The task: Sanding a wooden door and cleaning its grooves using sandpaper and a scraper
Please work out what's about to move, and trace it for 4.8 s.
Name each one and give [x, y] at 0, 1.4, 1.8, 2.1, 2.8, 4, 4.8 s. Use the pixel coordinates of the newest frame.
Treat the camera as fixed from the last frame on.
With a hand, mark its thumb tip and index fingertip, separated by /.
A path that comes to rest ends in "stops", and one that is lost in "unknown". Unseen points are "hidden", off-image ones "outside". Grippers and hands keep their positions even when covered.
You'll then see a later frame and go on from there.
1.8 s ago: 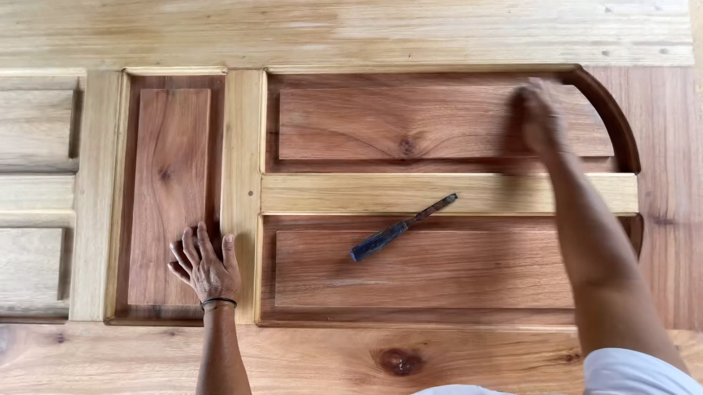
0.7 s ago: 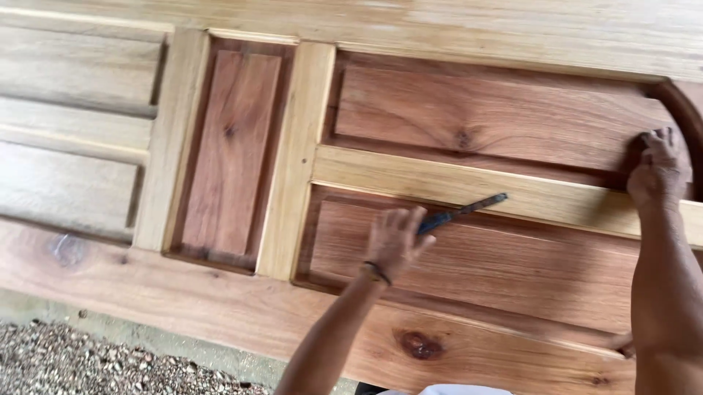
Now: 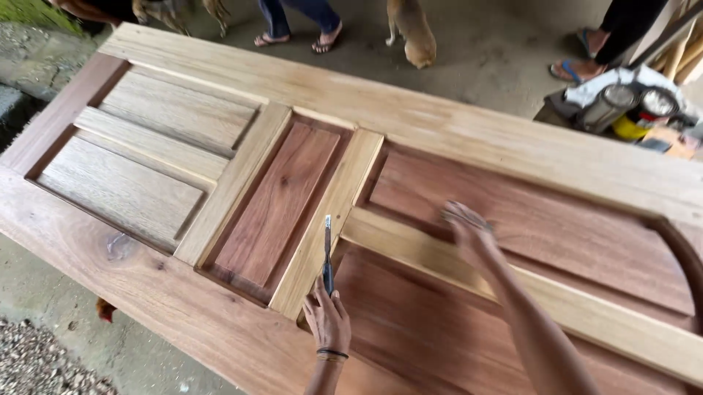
dark folded sandpaper: [464, 217] [641, 278] [392, 194] [463, 216] [435, 195] [415, 180] [573, 230]
left hand: [334, 292]/[319, 276] [403, 281]/[382, 262] [402, 278]/[381, 260] [403, 284]/[385, 266] [403, 281]/[384, 263] [407, 286]/[386, 267] [405, 289]/[385, 270]
right hand: [457, 226]/[441, 214] [633, 291]/[622, 269] [394, 207]/[375, 185] [471, 232]/[450, 211] [436, 209]/[424, 182] [411, 181]/[397, 179] [559, 225]/[550, 226]

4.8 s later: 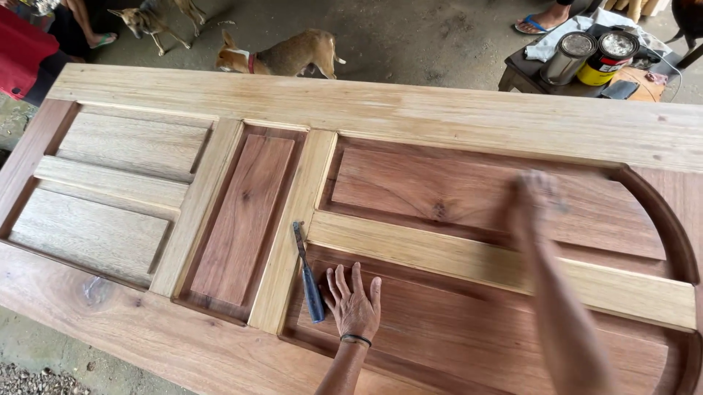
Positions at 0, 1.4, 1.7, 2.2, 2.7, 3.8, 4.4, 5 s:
dark folded sandpaper: [538, 192] [454, 186] [389, 186] [485, 224] [357, 196] [492, 202] [690, 257] [691, 217]
right hand: [524, 189]/[516, 192] [448, 201]/[431, 180] [394, 201]/[370, 179] [492, 239]/[459, 220] [364, 212]/[337, 203] [501, 222]/[477, 197] [682, 268]/[663, 249] [682, 229]/[666, 211]

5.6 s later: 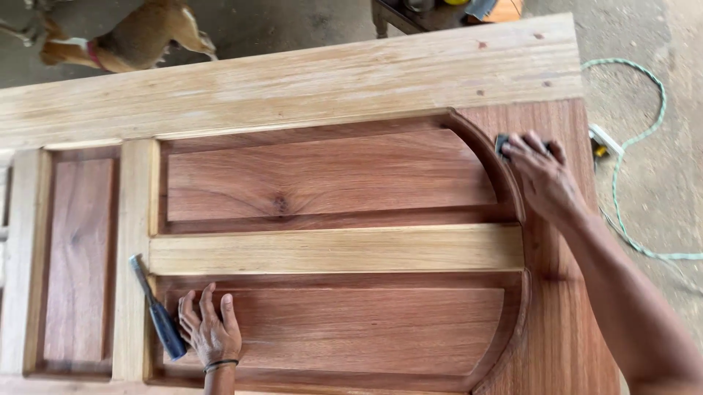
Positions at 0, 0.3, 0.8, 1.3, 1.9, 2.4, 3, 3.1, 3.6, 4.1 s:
dark folded sandpaper: [521, 147] [526, 109] outside [570, 283] [565, 160] [551, 236] outside outside outside outside
left hand: [229, 298]/[212, 286] [228, 302]/[214, 290] [276, 318]/[249, 304] outside outside outside outside outside outside outside
right hand: [522, 165]/[503, 148] [528, 130]/[509, 113] outside [568, 297]/[547, 282] [581, 179]/[556, 156] [565, 249]/[543, 236] outside outside outside outside

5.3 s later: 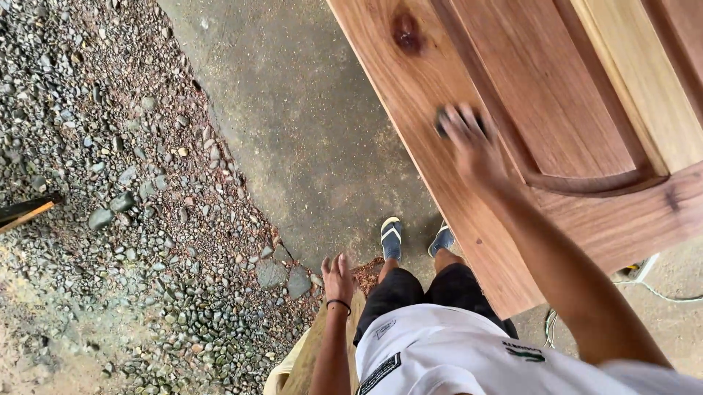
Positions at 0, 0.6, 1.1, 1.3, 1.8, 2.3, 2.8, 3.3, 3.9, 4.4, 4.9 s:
dark folded sandpaper: [459, 122] [423, 15] [483, 122] outside [481, 102] outside outside [398, 1] outside [424, 131] outside
left hand: [341, 259]/[342, 255] [321, 257]/[326, 261] [280, 248]/[285, 257] [281, 212]/[282, 217] [249, 146]/[251, 155] [217, 66]/[224, 79] [198, 66]/[209, 82] [204, 26]/[214, 49] [212, 8]/[221, 28] [222, 40]/[231, 64] [203, 16]/[211, 28]
right hand: [463, 136]/[444, 115] [430, 41]/[413, 13] [471, 132]/[468, 111] [397, 10]/outside [466, 114]/[465, 84] outside [415, 10]/outside outside outside [409, 142]/[412, 110] outside

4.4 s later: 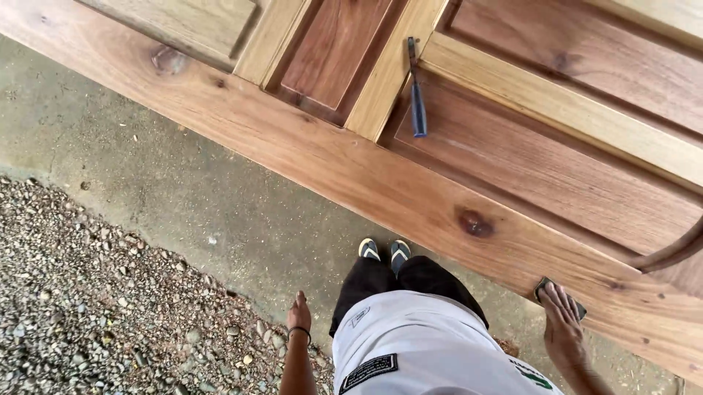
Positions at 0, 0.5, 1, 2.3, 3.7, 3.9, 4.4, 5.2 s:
dark folded sandpaper: [560, 300] [323, 182] [412, 220] [391, 179] [131, 46] [157, 60] [160, 66] [224, 115]
left hand: [299, 291]/[307, 299] [275, 284]/[278, 283] [206, 127]/[195, 134] [218, 107]/[203, 86] [65, 52]/[67, 67] [70, 57]/[76, 73] [62, 56]/[73, 70] [62, 63]/[73, 69]
right hand: [550, 312]/[535, 287] [322, 200]/[300, 186] [395, 226]/[382, 214] [385, 191]/[377, 171] [135, 62]/[115, 51] [164, 81]/[136, 67] [165, 89]/[137, 75] [223, 129]/[210, 120]

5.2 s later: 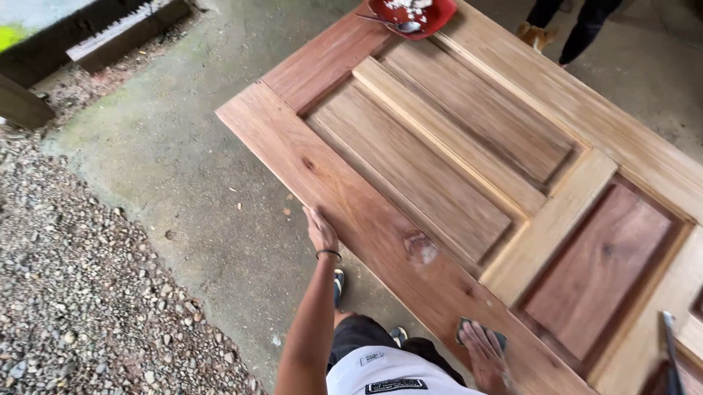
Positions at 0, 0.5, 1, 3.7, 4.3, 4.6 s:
dark folded sandpaper: [481, 337] [281, 152] [307, 166] [362, 206] [399, 226] [399, 225]
left hand: [311, 211]/[304, 208] [264, 245]/[268, 240] [234, 277]/[245, 291] [44, 69]/[138, 98] [290, 138]/[281, 127] [286, 136]/[281, 125]
right hand: [476, 351]/[460, 332] [272, 164]/[263, 155] [304, 177]/[286, 169] [354, 214]/[342, 195] [386, 231]/[379, 214] [382, 229]/[375, 214]

